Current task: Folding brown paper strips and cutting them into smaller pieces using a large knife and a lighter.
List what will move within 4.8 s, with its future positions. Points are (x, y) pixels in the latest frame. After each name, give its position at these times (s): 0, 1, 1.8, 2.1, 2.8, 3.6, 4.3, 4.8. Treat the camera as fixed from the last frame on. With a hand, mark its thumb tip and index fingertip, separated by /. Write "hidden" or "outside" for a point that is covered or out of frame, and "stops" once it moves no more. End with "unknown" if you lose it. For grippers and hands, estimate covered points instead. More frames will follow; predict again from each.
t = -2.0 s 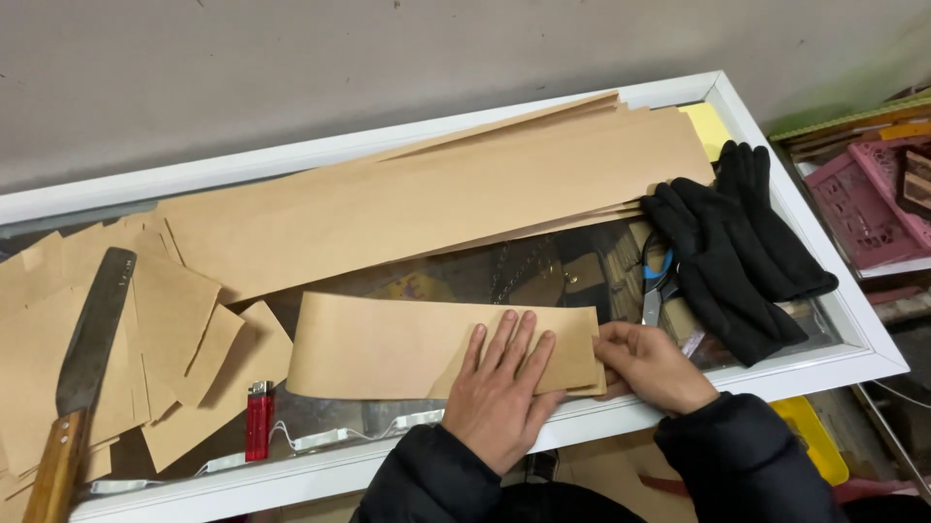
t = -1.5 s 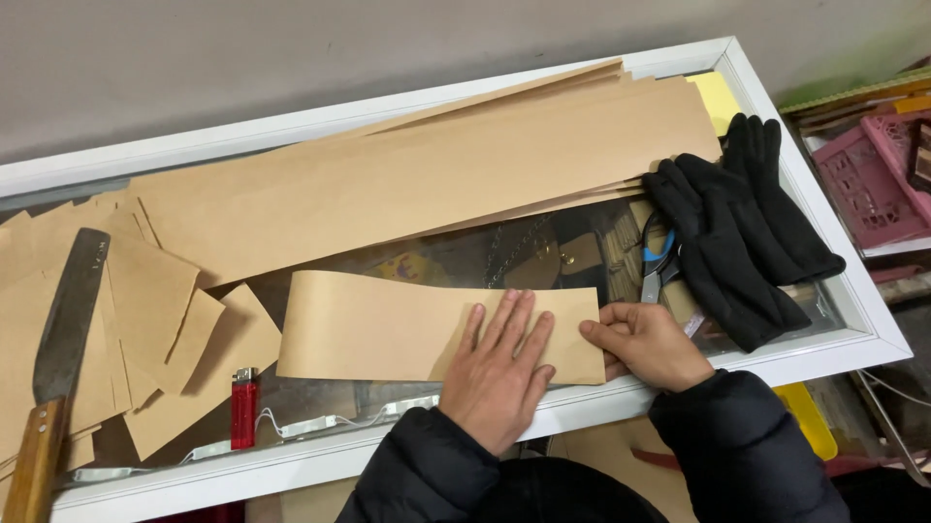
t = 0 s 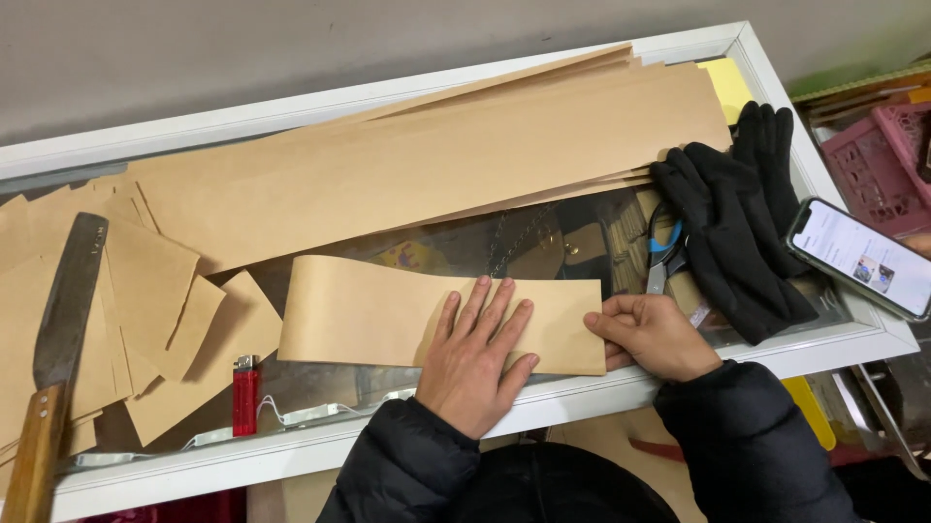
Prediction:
brown paper strip: (436, 320) (541, 311) (512, 318) (510, 322) (514, 315) stops
red lighter: (246, 395) (246, 395) (246, 395) (246, 395) (271, 375) (327, 268) (330, 387) (327, 274)
left hand: (536, 357)/(529, 300) (386, 372)/(379, 321) (401, 398)/(367, 324) (401, 392)/(367, 317) (281, 389)/(270, 361) (336, 279)/(334, 259) (335, 401)/(345, 384) (335, 289)/(333, 269)
right hand: (587, 316)/(593, 328) (680, 282)/(700, 298) (667, 218)/(673, 224) (354, 360)/(355, 310) (371, 353)/(365, 297) (376, 356)/(365, 297) stops

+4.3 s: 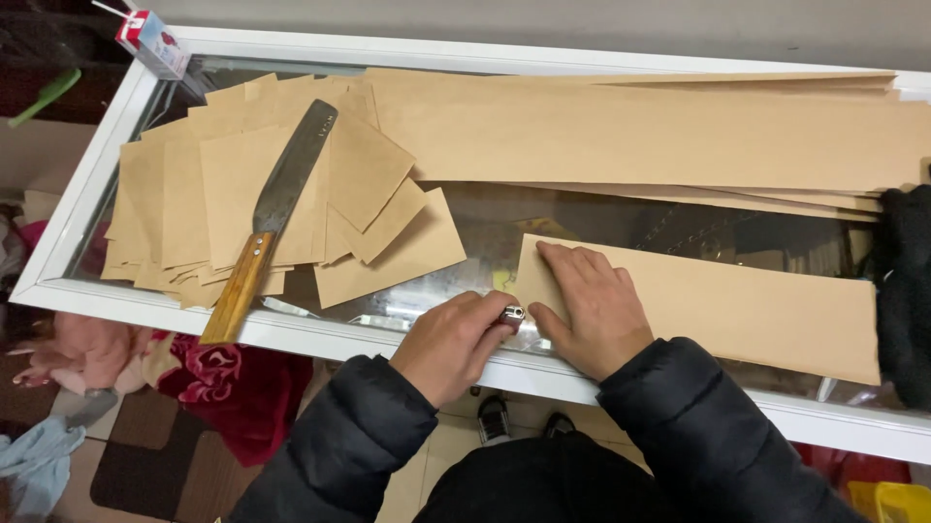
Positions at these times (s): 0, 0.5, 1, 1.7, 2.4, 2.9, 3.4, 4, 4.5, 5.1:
brown paper strip: (698, 309) (695, 312) (698, 308) (630, 354) (551, 355) (521, 336) (578, 338) (576, 332) (580, 326) (538, 339)
red lighter: (503, 315) (522, 216) (464, 287) (445, 304) (418, 330) stops
large knife with wooden handle: (269, 221) (269, 221) (269, 221) (269, 221) (269, 221) (264, 217) (316, 332) (327, 326) (318, 313) (353, 315)
left hand: (506, 330)/(517, 318) (523, 233)/(524, 213) (465, 301)/(470, 267) (526, 296)/(509, 251) (347, 305)/(336, 268) (262, 268)/(235, 230) (285, 378)/(268, 342) (294, 370)/(281, 334) (284, 360)/(268, 325) (336, 353)/(315, 314)
right hand: (538, 309)/(542, 248) (536, 313)/(539, 249) (613, 299)/(645, 233) (628, 313)/(641, 304) (546, 359)/(537, 346) (531, 318)/(528, 341) (594, 321)/(574, 338) (592, 321)/(575, 337) (596, 315)/(577, 330) (555, 329)/(550, 356)

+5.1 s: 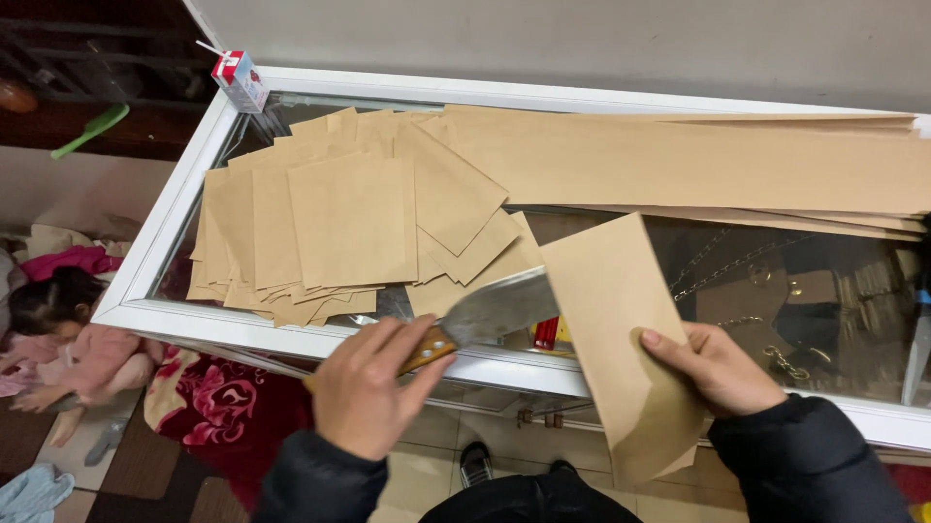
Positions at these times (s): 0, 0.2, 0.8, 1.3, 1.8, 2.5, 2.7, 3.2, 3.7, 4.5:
brown paper strip: (626, 349) (613, 349) (614, 365) (657, 375) (621, 379) (655, 388) (628, 391) (626, 394) (600, 394) (702, 243)
large knife with wooden handle: (468, 323) (499, 313) (503, 313) (464, 334) (512, 329) (511, 348) (527, 339) (493, 331) (427, 307) (363, 267)
left hand: (449, 361)/(427, 323) (484, 344)/(466, 310) (486, 344)/(468, 308) (438, 369)/(420, 325) (496, 365)/(476, 320) (485, 385)/(464, 344) (515, 370)/(494, 328) (468, 367)/(450, 320) (403, 345)/(382, 303) (359, 297)/(328, 270)
right hand: (644, 337)/(637, 365) (630, 347)/(622, 372) (631, 358)/(640, 392) (674, 364)/(669, 393) (638, 372)/(635, 401) (673, 383)/(664, 408) (647, 391)/(639, 417) (645, 389)/(645, 418) (614, 386)/(615, 409) (698, 210)/(696, 210)

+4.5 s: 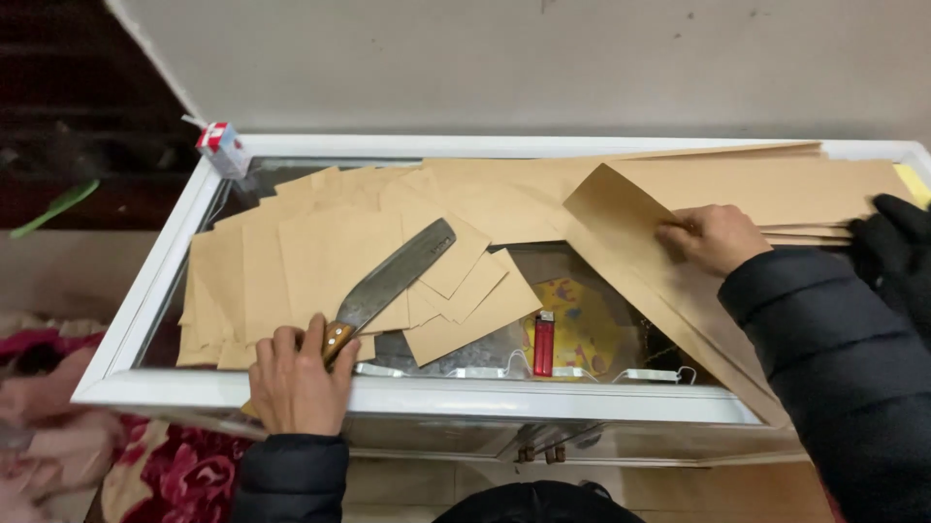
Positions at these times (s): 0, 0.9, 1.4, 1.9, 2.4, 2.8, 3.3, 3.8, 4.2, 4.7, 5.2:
brown paper strip: (669, 261) (772, 352) (635, 307) (674, 329) (679, 326) (682, 331) (681, 333) (680, 335) (679, 334) (671, 338) (640, 329)
brown paper half strip: (662, 312) (685, 246) stops
left hand: (354, 343)/(321, 319) (745, 333)/(711, 340) (552, 298)/(566, 337) (697, 362)/(704, 312) (737, 377)/(706, 318) (684, 354)/(662, 300) (643, 339)/(639, 294) (644, 338)/(636, 296) (643, 339)/(636, 297) (644, 356)/(614, 318) (635, 350)/(610, 304)
right hand: (661, 232)/(659, 232) (780, 326)/(766, 336) (790, 348)/(799, 366) (727, 335)/(729, 352) (732, 318)/(746, 358) (727, 337)/(744, 355) (731, 341)/(745, 358) (733, 342)/(754, 362) (733, 341)/(748, 358) (720, 333)/(741, 353) (622, 333)/(610, 304)

